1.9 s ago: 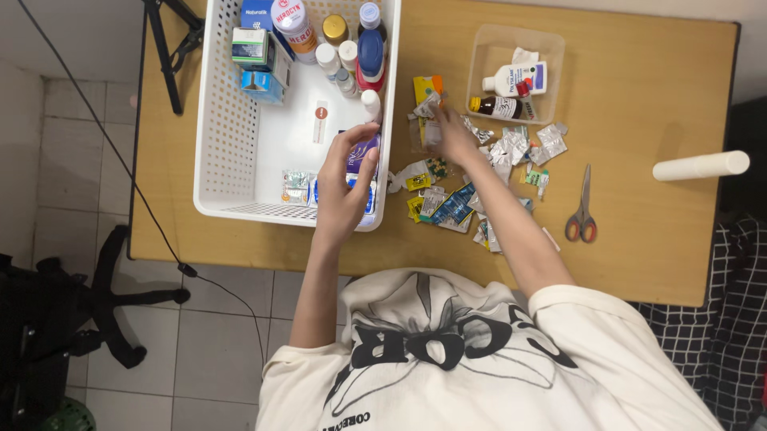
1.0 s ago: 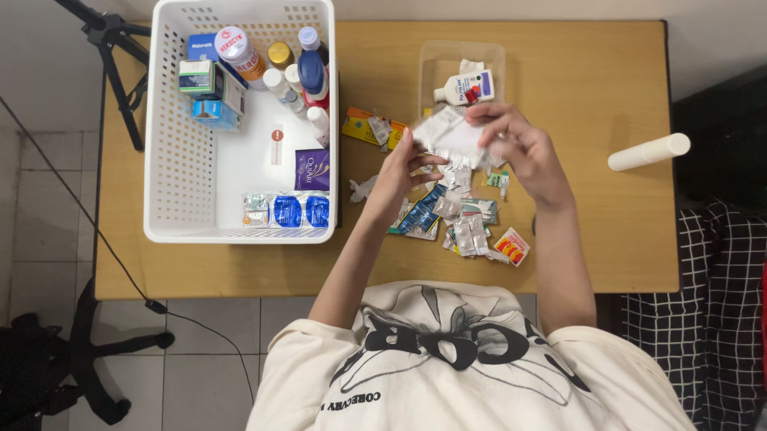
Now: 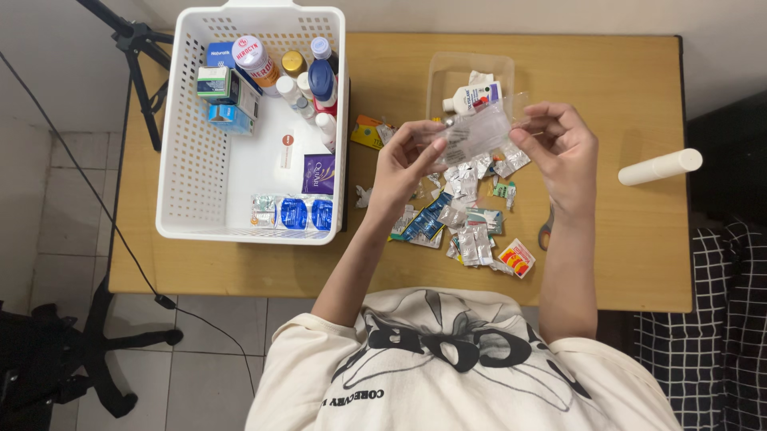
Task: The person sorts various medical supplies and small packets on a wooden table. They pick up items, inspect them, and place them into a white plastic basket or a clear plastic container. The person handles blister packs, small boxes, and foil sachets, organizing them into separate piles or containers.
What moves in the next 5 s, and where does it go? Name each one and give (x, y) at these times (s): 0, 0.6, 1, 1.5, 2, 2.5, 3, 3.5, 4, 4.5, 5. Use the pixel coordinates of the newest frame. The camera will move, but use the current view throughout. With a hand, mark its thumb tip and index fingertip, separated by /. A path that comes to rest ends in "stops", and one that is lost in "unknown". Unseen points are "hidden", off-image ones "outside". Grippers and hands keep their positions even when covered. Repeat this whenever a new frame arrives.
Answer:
clear plastic medicine bag with white label: (475, 132) (517, 141) (525, 143) (519, 143) (510, 147) (503, 152) (499, 139) (494, 150) (504, 111) (460, 95) (463, 93)
left hand: (439, 141)/(441, 130) (450, 148)/(458, 141) (457, 157)/(464, 150) (443, 142)/(450, 141) (440, 138)/(445, 138) (438, 136)/(441, 133) (441, 148)/(444, 135) (441, 152)/(442, 127) (448, 135)/(449, 99) (427, 155)/(428, 139) (401, 174)/(406, 159)
right hand: (514, 133)/(529, 112) (547, 109)/(554, 104) (545, 88)/(551, 84) (552, 118)/(562, 109) (550, 122)/(558, 119) (548, 120)/(557, 118) (567, 125)/(566, 119) (549, 136)/(571, 123) (528, 122)/(547, 89) (482, 108)/(492, 86) (514, 170)/(517, 165)

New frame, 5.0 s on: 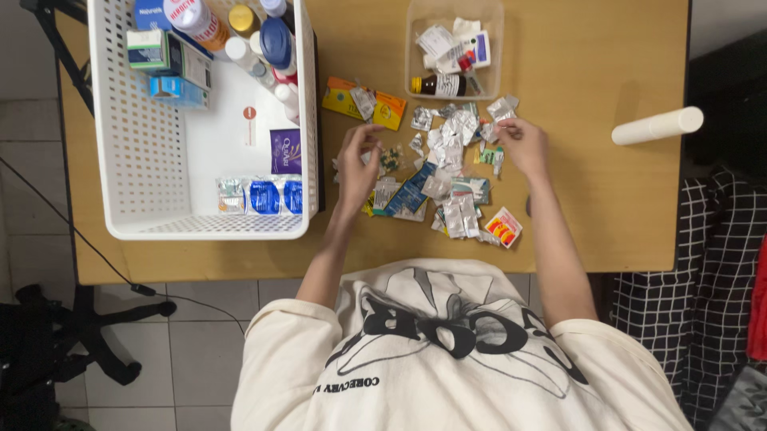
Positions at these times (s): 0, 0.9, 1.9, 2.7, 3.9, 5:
blue and silver foil strip: (449, 138) (486, 96) (487, 105) (508, 91) (421, 71) (421, 71)
grey-green Antimo medicine packet: hidden hidden (468, 129) (468, 129) (459, 123) (461, 100)
left hand: (378, 145)/(382, 127) (450, 129)/(440, 95) (438, 116)/(439, 112) (397, 128)/(396, 98) (378, 145)/(389, 127) (438, 148)/(437, 119)
right hand: (500, 129)/(503, 124) (497, 94)/(505, 83) (511, 81)/(523, 79) (526, 99)/(528, 86) (468, 124)/(476, 116) (460, 134)/(502, 93)

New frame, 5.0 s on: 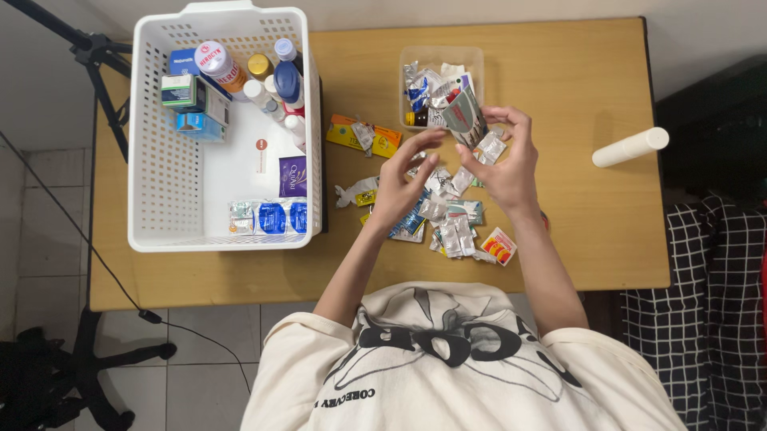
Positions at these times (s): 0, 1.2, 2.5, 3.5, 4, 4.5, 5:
grey-green Antimo medicine packet: (458, 110) (487, 126) (483, 136) (489, 140) (479, 151) (492, 156) (487, 155)
left hand: (440, 161)/(439, 135) (457, 160)/(454, 102) (452, 166)/(447, 108) (460, 182)/(455, 104) (498, 195)/(512, 128) (466, 182)/(474, 120) (458, 182)/(457, 113)
right hand: (460, 149)/(496, 113) (512, 146)/(532, 96) (509, 176)/(532, 114) (511, 180)/(537, 119) (471, 188)/(488, 126) (492, 191)/(515, 127) (500, 189)/(531, 126)

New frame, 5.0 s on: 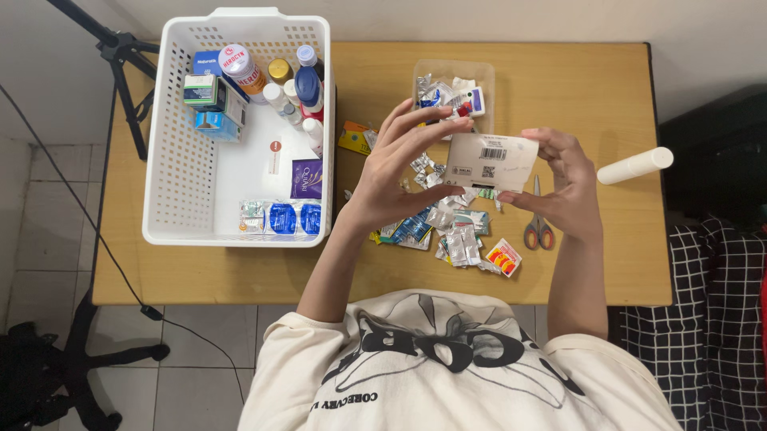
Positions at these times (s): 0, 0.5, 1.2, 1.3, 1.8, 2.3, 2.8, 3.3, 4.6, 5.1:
grey-green Antimo medicine packet: (491, 163) (484, 172) (393, 115) (360, 110) (285, 155) (266, 157) (254, 151) (237, 155) stops
grey-green Antimo medicine packet: (473, 221) (473, 221) (473, 221) (473, 221) (473, 221) (473, 221) (473, 221) (473, 221) (480, 149) (477, 102)
left hand: (461, 189)/(462, 122) (453, 201)/(455, 149) (325, 155)/(318, 135) (277, 140)/(269, 123) (222, 144)/(180, 109) (223, 146)/(178, 110) (216, 138)/(167, 102) (302, 139)/(285, 104) (457, 182)/(447, 124) (446, 143)/(432, 58)
right hand: (500, 198)/(531, 137) (499, 207)/(529, 149) (403, 116)/(403, 101) (369, 120)/(369, 98) (294, 154)/(285, 137) (287, 165)/(279, 151) (266, 173)/(262, 158) (410, 131)/(406, 122) (486, 173)/(490, 131) (485, 143)/(519, 68)

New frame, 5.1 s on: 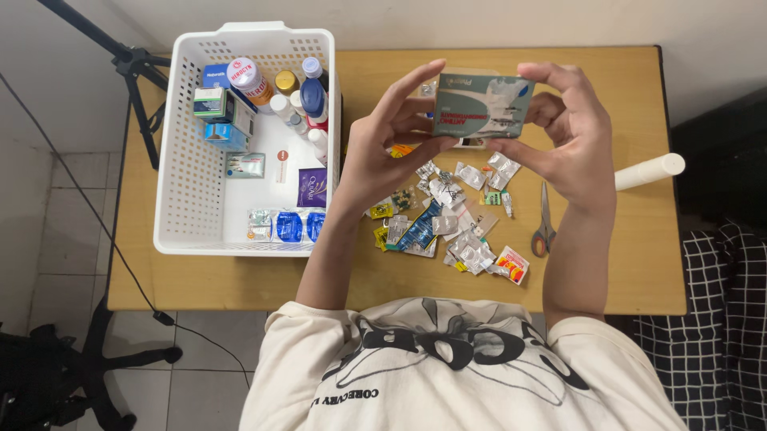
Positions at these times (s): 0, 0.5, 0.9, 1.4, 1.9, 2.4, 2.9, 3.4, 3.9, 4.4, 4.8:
grey-green Antimo medicine packet: (482, 107) (468, 135) (484, 116) (485, 125) (480, 123) (478, 122) (473, 113) (486, 121) (481, 122) (483, 129) (471, 140)
left hand: (451, 147)/(436, 64) (454, 123)/(464, 82) (463, 149)/(448, 80) (457, 156)/(446, 84) (448, 161)/(441, 90) (447, 159)/(440, 90) (461, 153)/(451, 90) (471, 130)/(460, 99) (443, 127)/(444, 83) (444, 154)/(444, 98) (433, 167)/(435, 113)
right hand: (490, 147)/(523, 72) (477, 137)/(485, 101) (497, 123)/(523, 76) (495, 163)/(530, 89) (495, 165)/(521, 89) (496, 165)/(521, 89) (473, 142)/(498, 71) (522, 106)/(472, 87) (502, 135)/(522, 97) (498, 169)/(526, 107) (496, 180)/(517, 120)

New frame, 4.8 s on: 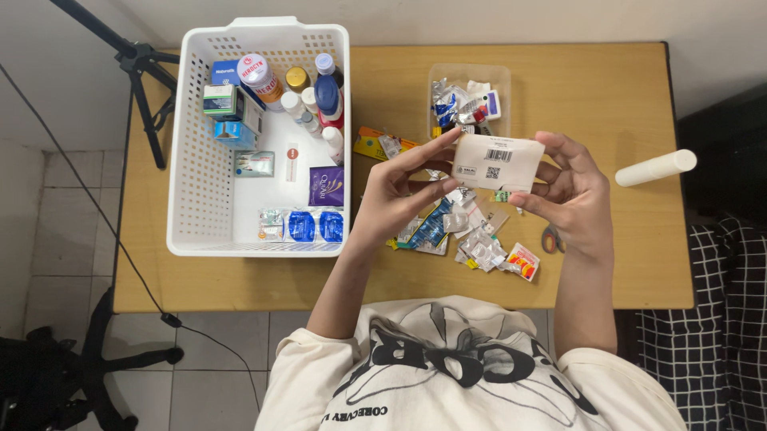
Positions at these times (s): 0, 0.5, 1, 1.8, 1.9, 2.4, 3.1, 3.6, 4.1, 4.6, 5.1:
grey-green Antimo medicine packet: (497, 163) (485, 173) (420, 139) (262, 168) (264, 167) (256, 165) (234, 154) stops
yellow and orange medicine box: (383, 146) (383, 146) (383, 146) (383, 146) (383, 146) (383, 146) (397, 144) (387, 149) (392, 162) (432, 182) (464, 194)
left hand: (453, 187)/(456, 131) (441, 202)/(435, 138) (413, 180)/(411, 132) (220, 157)/(184, 133) (219, 159)/(183, 134) (213, 156)/(166, 129) (313, 157)/(292, 126) (322, 166)/(308, 139) (351, 165)/(341, 140) (451, 204)/(420, 133) (468, 193)/(478, 177)
right hand: (515, 197)/(539, 137) (510, 214)/(537, 148) (409, 185)/(460, 87) (284, 169)/(288, 154) (286, 169)/(293, 152) (273, 157)/(286, 141) (413, 166)/(421, 135) (419, 170)/(420, 142) (415, 188)/(414, 149) (459, 209)/(470, 161) (447, 193)/(470, 149)

